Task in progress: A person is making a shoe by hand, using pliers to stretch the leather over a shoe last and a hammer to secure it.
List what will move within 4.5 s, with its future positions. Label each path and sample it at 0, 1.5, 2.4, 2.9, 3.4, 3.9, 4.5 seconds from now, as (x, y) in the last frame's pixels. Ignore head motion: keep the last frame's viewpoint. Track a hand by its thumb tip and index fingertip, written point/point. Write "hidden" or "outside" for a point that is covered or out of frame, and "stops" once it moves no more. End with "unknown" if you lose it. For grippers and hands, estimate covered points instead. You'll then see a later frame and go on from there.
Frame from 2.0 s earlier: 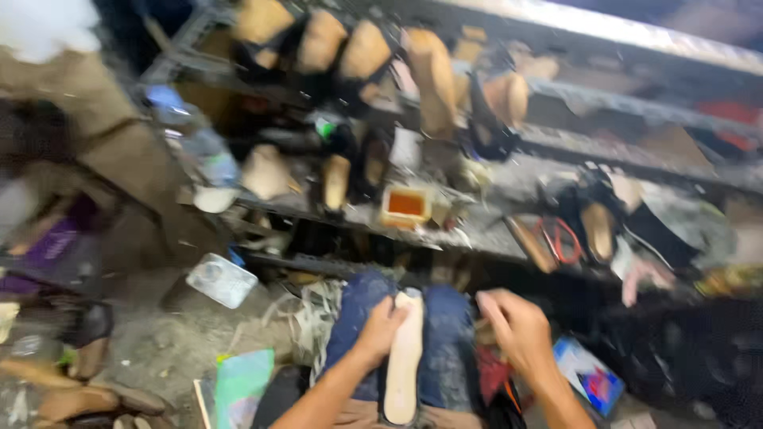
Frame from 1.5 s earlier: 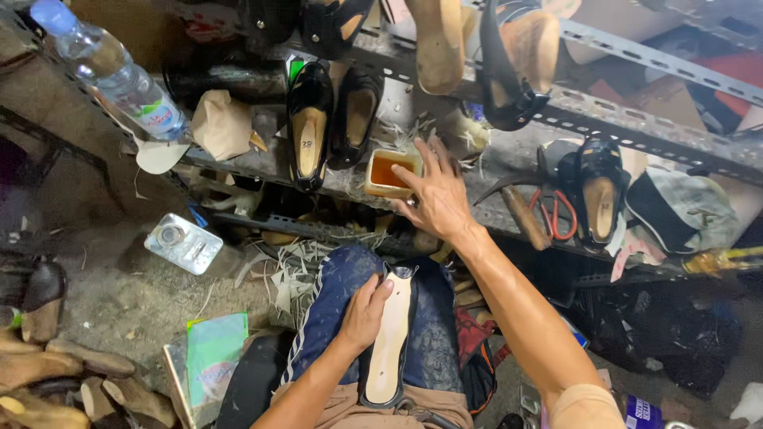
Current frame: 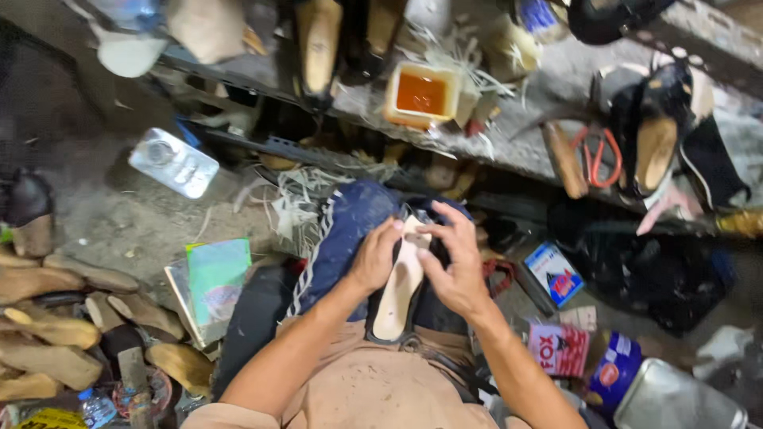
black leather shoe on wooden last: (399, 279) (402, 280) (397, 289) (401, 277) (432, 304) outside (381, 286)
left hand: (391, 229)/(404, 240) (391, 218)/(422, 221) (391, 220)/(423, 227) (392, 223)/(404, 250) (446, 373)/(454, 293) outside (368, 297)/(403, 259)
right hand: (421, 256)/(421, 236) (420, 250)/(419, 217) (398, 270)/(407, 233) (400, 328)/(399, 297) (470, 306)/(474, 277) outside/(415, 364) (452, 354)/(460, 351)

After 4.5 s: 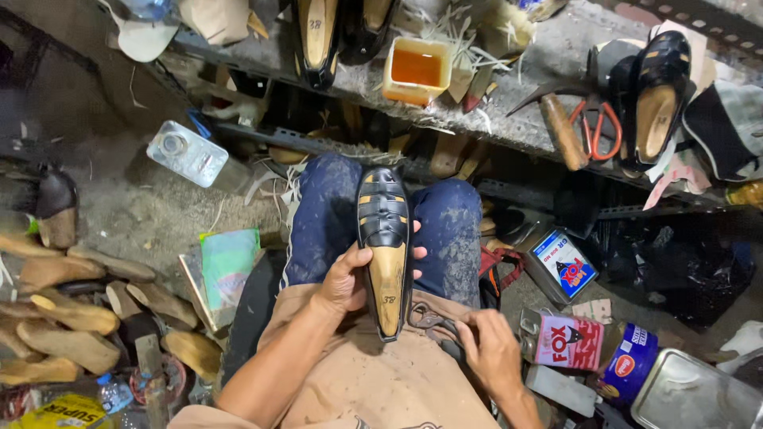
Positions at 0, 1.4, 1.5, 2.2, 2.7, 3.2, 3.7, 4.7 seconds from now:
black leather shoe on wooden last: (385, 250) (386, 226) (387, 227) (398, 258) (400, 262) (391, 316) (403, 243) (399, 211)
black-handled metal pincer pliers: (444, 329) (470, 307) (470, 306) (469, 313) (473, 307) (446, 333) stops
left hand: (372, 258)/(407, 227) (334, 204)/(393, 202) (333, 203)/(394, 201) (342, 216)/(427, 225) (344, 217)/(427, 225) (387, 297)/(425, 291) (412, 249)/(419, 211) (455, 230)/(454, 202)
right hand: (459, 332)/(467, 329) (470, 300)/(458, 298) (470, 300)/(459, 297) (470, 301)/(456, 302) (469, 307)/(457, 306) (473, 331)/(479, 265) (444, 253)/(446, 230) (460, 228)/(463, 206)

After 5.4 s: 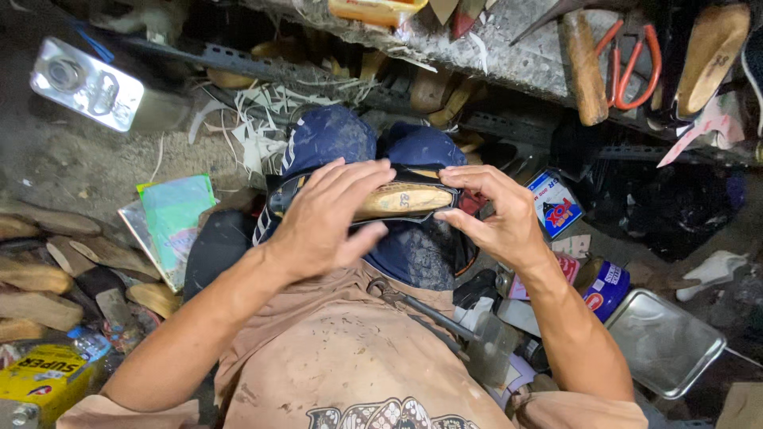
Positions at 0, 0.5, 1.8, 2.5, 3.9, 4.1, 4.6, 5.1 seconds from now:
black leather shoe on wooden last: (367, 197) (377, 190) (372, 202) (345, 204) (291, 230) (294, 230) (301, 231) (307, 228)
left hand: (384, 235)/(393, 182) (408, 218)/(419, 180) (412, 234)/(415, 189) (358, 231)/(358, 180) (215, 217)/(296, 175) (222, 216)/(302, 177) (229, 215)/(311, 175) (236, 212)/(319, 174)
right hand: (438, 214)/(446, 188) (434, 210)/(446, 183) (424, 230)/(429, 197) (392, 233)/(407, 194) (406, 195)/(420, 166) stops

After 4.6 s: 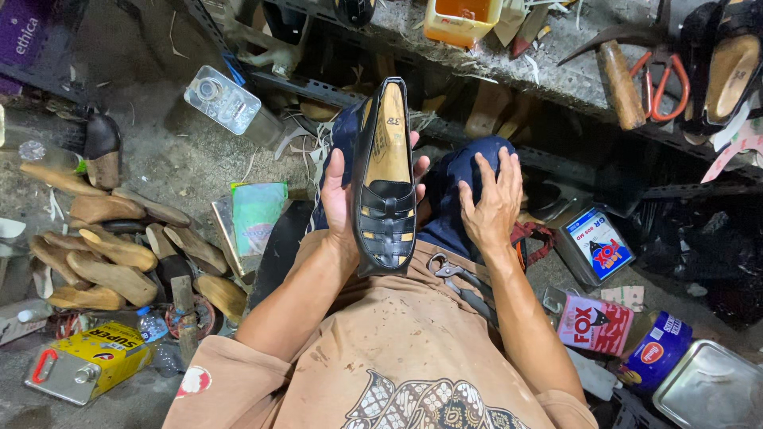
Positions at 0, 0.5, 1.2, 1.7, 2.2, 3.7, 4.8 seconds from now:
black leather shoe on wooden last: (386, 179) (390, 179) (365, 204) (376, 208) (375, 205) (369, 172) (447, 141)
black-handled metal pincer pliers: (463, 284) (463, 284) (463, 284) (463, 284) (463, 284) (463, 284) (483, 248)
left hand: (338, 156)/(400, 136) (342, 156)/(405, 138) (341, 194)/(379, 148) (348, 234)/(408, 187) (346, 230)/(406, 184) (346, 176)/(392, 152) (443, 139)/(440, 99)
right hand: (464, 189)/(478, 162) (464, 188)/(479, 161) (467, 190)/(482, 164) (465, 189)/(480, 163) (467, 187)/(481, 162) (468, 186)/(484, 159) (469, 268)/(457, 271)

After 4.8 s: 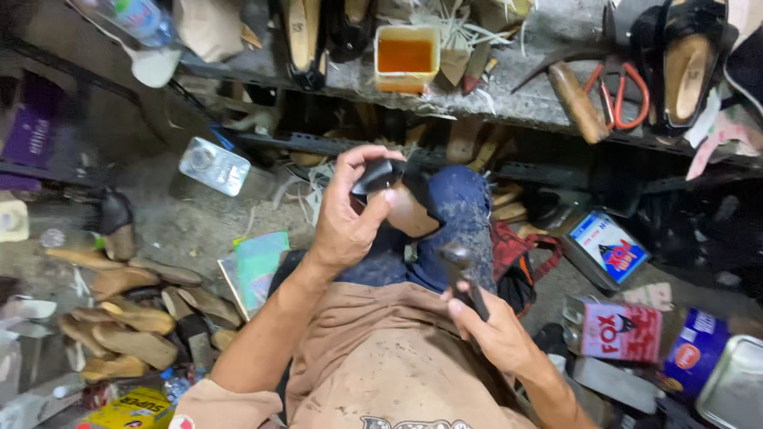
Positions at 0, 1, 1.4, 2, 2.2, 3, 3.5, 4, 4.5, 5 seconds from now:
black leather shoe on wooden last: (397, 197) (412, 207) (445, 230) (387, 204) (393, 213) (406, 210) (423, 222) (405, 209) (393, 179) (400, 190)
black-handled metal pincer pliers: (465, 284) (475, 242) (496, 291) (472, 290) (449, 286) (431, 289) (470, 307) (448, 272) (420, 277) (425, 266)
left hand: (392, 196)/(384, 160) (410, 235)/(421, 199) (449, 273)/(461, 234) (371, 218)/(371, 187) (389, 234)/(382, 189) (393, 245)/(399, 221) (415, 264)/(432, 237) (397, 245)/(421, 206) (387, 204)/(378, 180) (391, 223)/(369, 168)
right hand: (454, 307)/(444, 309) (488, 275)/(475, 279) (586, 321)/(555, 318) (478, 293)/(439, 281) (431, 318)/(419, 285) (438, 318)/(427, 287) (477, 335)/(437, 350) (446, 292)/(449, 263) (419, 304)/(409, 291) (429, 284)/(384, 272)

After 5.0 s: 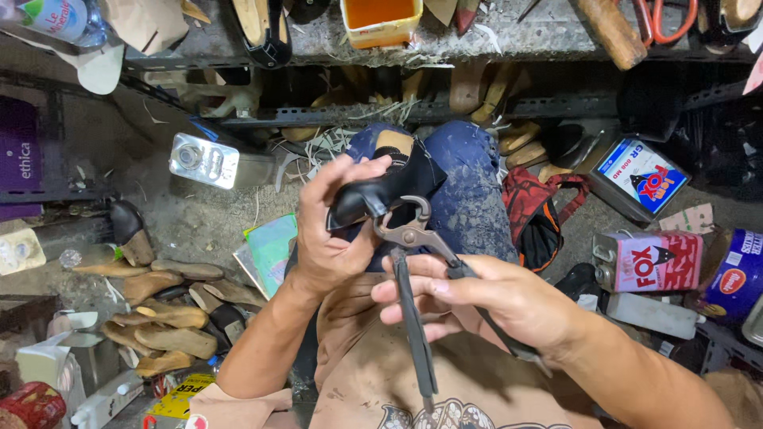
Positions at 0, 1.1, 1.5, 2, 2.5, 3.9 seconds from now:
black leather shoe on wooden last: (387, 185) (385, 192) (390, 191) (382, 207) (370, 187) (374, 187)
black-handled metal pincer pliers: (429, 268) (424, 261) (424, 260) (414, 282) (400, 277) (395, 238)
left hand: (384, 225)/(346, 166) (379, 233)/(345, 182) (403, 232)/(360, 176) (370, 267)/(369, 232) (333, 220)/(331, 188) (332, 216)/(334, 184)
right hand: (436, 295)/(386, 277) (428, 291)/(419, 260) (419, 272)/(424, 274) (417, 294)/(413, 285) (406, 294)/(404, 283) (408, 255)/(402, 235)

